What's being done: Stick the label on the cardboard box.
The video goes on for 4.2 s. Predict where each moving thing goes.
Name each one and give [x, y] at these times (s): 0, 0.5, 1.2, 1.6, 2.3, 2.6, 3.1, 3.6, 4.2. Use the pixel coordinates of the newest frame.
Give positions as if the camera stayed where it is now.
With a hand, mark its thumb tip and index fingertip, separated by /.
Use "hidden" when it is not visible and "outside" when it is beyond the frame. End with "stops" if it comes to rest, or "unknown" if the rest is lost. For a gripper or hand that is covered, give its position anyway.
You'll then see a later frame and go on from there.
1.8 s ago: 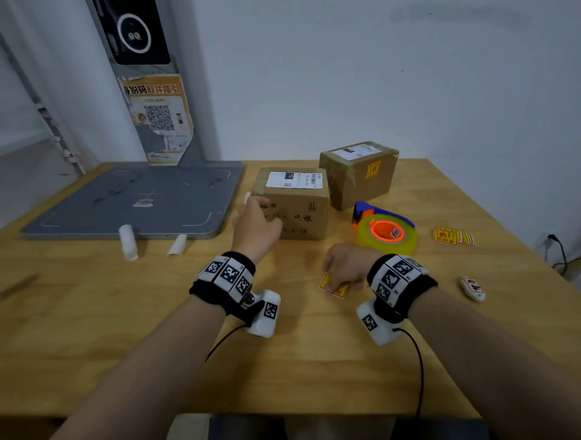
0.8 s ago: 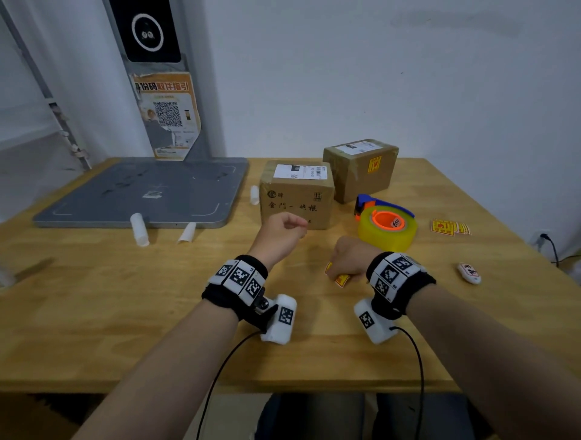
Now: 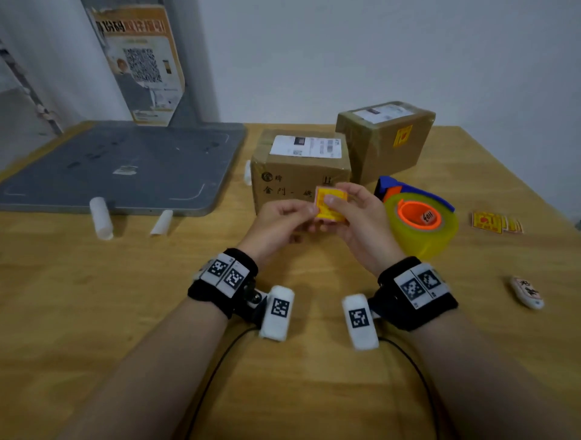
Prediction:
yellow and red fragile sticker: [330, 203] [325, 200] [328, 201] [324, 203] [309, 206] [314, 211] [339, 197] [333, 199] [325, 209]
white sticker backing paper: hidden hidden hidden hidden hidden [308, 210] [189, 204] [192, 205] [210, 219]
left hand: [314, 209]/[318, 211] [303, 208]/[311, 206] [306, 211]/[315, 209] [307, 213]/[315, 212] [305, 214]/[316, 217] [299, 211]/[303, 218] [212, 205]/[198, 198] [204, 199]/[207, 200] [313, 212]/[319, 206]
right hand: [325, 201]/[332, 190] [323, 205]/[331, 192] [325, 205]/[331, 192] [324, 208]/[329, 193] [313, 217]/[302, 217] [324, 210]/[321, 209] [351, 199]/[342, 197] [346, 199]/[336, 198] [330, 199]/[322, 205]

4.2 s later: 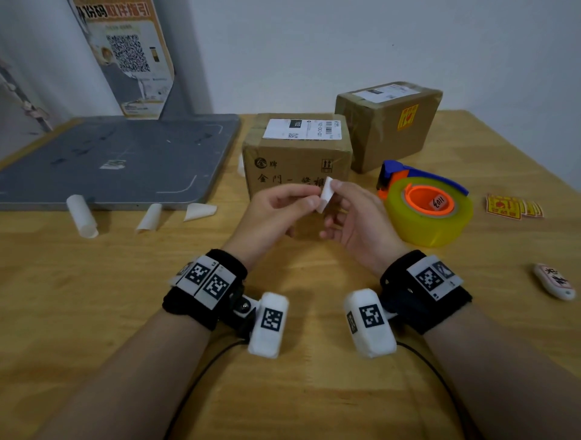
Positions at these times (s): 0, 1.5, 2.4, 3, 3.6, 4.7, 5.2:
yellow and red fragile sticker: [325, 194] [298, 154] [304, 172] stops
left hand: [311, 198]/[318, 191] [264, 139]/[275, 134] [285, 151]/[284, 141] stops
right hand: [330, 184]/[322, 190] [313, 163]/[309, 162] [317, 178]/[315, 178] [315, 177]/[312, 177] [316, 176]/[313, 177] [317, 177]/[317, 178] [326, 174]/[333, 185]

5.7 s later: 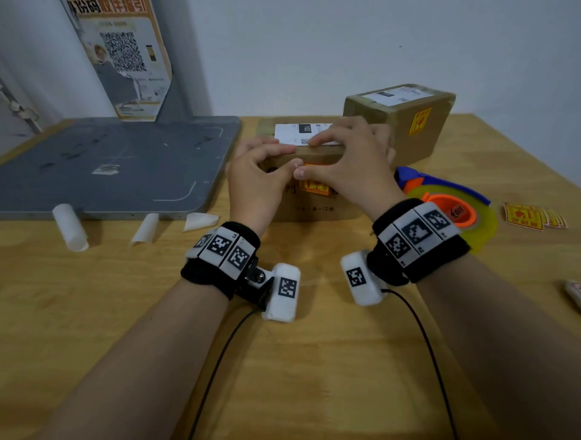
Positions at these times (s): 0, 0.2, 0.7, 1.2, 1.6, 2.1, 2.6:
cardboard box with printed Chinese characters: [311, 167] [311, 167] [311, 167] [311, 167] [312, 165] [303, 185] [306, 159]
left hand: [300, 159]/[293, 146] [299, 158]/[293, 144] [310, 173]/[292, 146] [312, 170]/[289, 144] [298, 148]/[290, 141] [297, 135]/[310, 131] [294, 134]/[292, 129]
right hand: [292, 167]/[307, 146] [302, 162]/[310, 142] [319, 167]/[324, 138] [313, 181]/[325, 142] [328, 152]/[329, 134] [329, 146]/[332, 138] [323, 161]/[327, 127]

